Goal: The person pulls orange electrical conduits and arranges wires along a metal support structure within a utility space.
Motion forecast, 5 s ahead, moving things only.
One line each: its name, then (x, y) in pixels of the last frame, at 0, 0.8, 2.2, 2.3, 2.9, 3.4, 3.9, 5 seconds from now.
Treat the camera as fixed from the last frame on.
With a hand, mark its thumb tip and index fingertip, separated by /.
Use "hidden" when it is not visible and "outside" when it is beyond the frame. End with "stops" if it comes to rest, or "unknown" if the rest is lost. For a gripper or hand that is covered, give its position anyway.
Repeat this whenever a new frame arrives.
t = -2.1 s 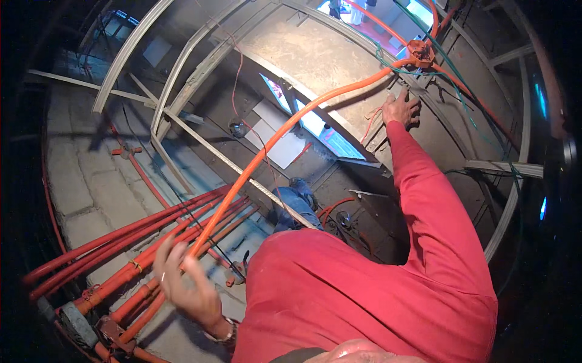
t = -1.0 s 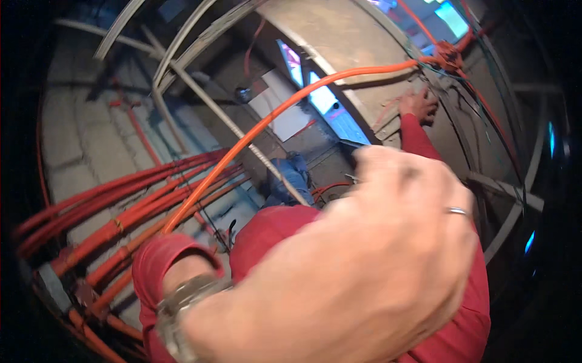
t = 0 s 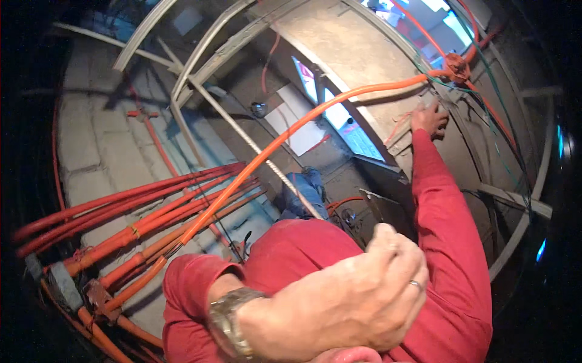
left hand: (416, 290)/(395, 276) (247, 118)/(247, 97) (258, 113)/(252, 110) (258, 115)/(253, 112) (256, 114)/(252, 110) stops

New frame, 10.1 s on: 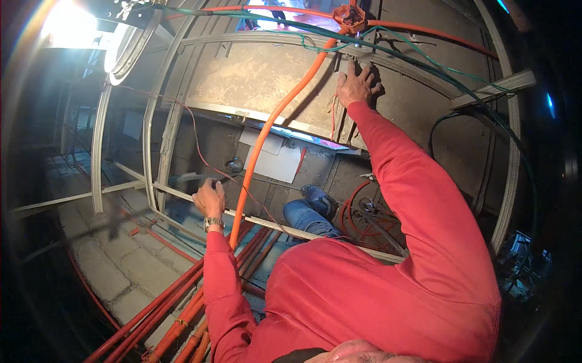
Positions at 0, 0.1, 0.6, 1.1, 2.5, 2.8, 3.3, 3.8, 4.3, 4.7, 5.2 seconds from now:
left hand: (218, 183)/(214, 183) (218, 183)/(214, 183) (218, 183)/(214, 182) (219, 183)/(214, 182) (227, 259)/(202, 240) (275, 274)/(237, 245) (304, 287)/(280, 243) (294, 295)/(289, 254) (258, 287)/(257, 246) (205, 182)/(200, 168) (218, 183)/(215, 181)

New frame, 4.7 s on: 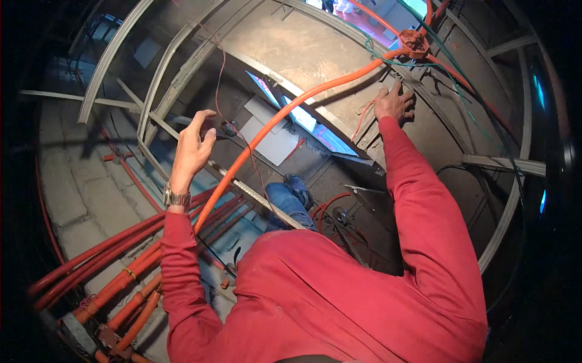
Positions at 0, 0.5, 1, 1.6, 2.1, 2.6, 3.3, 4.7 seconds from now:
left hand: (214, 130)/(215, 113) (219, 137)/(216, 133) stops

